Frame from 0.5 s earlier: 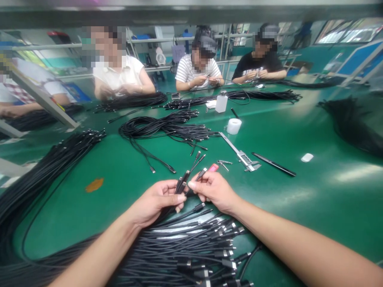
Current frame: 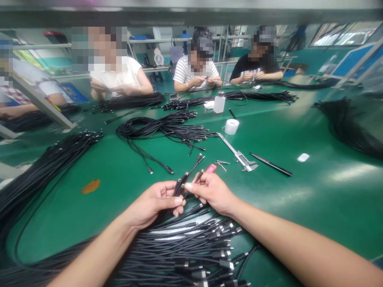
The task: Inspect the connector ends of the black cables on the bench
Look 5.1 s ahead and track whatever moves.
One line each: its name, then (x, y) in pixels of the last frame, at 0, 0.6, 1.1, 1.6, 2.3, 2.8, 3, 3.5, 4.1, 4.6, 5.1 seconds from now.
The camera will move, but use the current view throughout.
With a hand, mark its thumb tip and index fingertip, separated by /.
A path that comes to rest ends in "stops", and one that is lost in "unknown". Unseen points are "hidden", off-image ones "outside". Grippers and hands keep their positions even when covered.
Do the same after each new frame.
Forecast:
small bunch of black cables: (181, 187) (180, 186) (177, 183) (177, 184) (179, 184) (180, 186) (182, 187) (175, 185) (172, 183) (171, 183) (178, 189)
left hand: (185, 201)/(191, 191) (183, 200)/(188, 193) (181, 192)/(183, 185) (182, 192)/(183, 186) (183, 195)/(184, 188) (184, 197)/(185, 191) (185, 200)/(186, 193) (183, 191)/(181, 184) (179, 189)/(175, 178) (173, 191)/(176, 178) (183, 202)/(183, 190)
right hand: (185, 185)/(191, 190) (192, 174)/(196, 186) (196, 170)/(192, 174) (194, 171)/(197, 181) (193, 173)/(200, 183) (194, 173)/(199, 181) (193, 174)/(189, 174) (192, 174)/(198, 182) (192, 174)/(192, 179) (193, 174)/(195, 181) (187, 188)/(185, 187)

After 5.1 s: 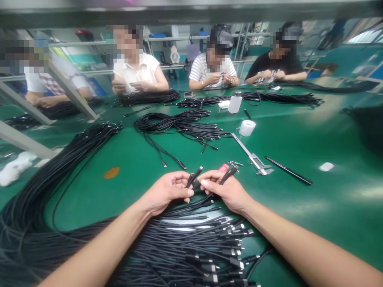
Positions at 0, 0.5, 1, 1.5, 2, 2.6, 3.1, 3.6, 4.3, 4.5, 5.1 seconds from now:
left hand: (197, 195)/(197, 184) (192, 197)/(194, 183) (191, 196)/(194, 183) (192, 188)/(195, 184) (195, 191)/(194, 189) (194, 186)/(191, 184) (193, 186)/(191, 185) (195, 188)/(193, 186) (198, 193)/(196, 190) stops
right hand: (202, 183)/(199, 182) (201, 185)/(199, 182) (200, 183)/(206, 193) (200, 183)/(208, 194) (205, 176)/(203, 176) (207, 175)/(202, 172) (206, 172)/(209, 185) (206, 173)/(210, 183) (206, 177)/(202, 175) (206, 176)/(202, 175) (207, 173)/(212, 185)

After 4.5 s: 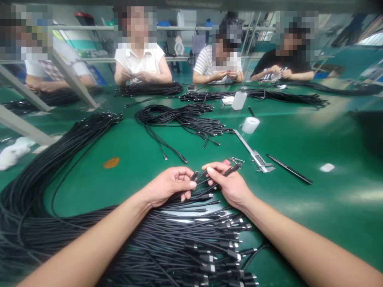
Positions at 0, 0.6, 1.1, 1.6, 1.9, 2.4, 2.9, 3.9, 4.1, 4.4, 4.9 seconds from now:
small bunch of black cables: (198, 180) (199, 182) (199, 182) (198, 188) (197, 187) (195, 187) (195, 186) (187, 189) stops
left hand: (199, 185)/(196, 182) (199, 187)/(196, 184) (199, 186)/(197, 184) (198, 188)/(197, 185) (195, 183)/(195, 182) (194, 186)/(193, 180) (193, 186)/(193, 179) (176, 204)/(169, 198) (176, 206)/(169, 199) (176, 205)/(171, 200) (177, 202)/(170, 205)
right hand: (207, 170)/(203, 169) (208, 166)/(212, 179) (209, 168)/(206, 173) (199, 181)/(200, 184) (200, 180)/(201, 183) (200, 182)/(200, 180) stops

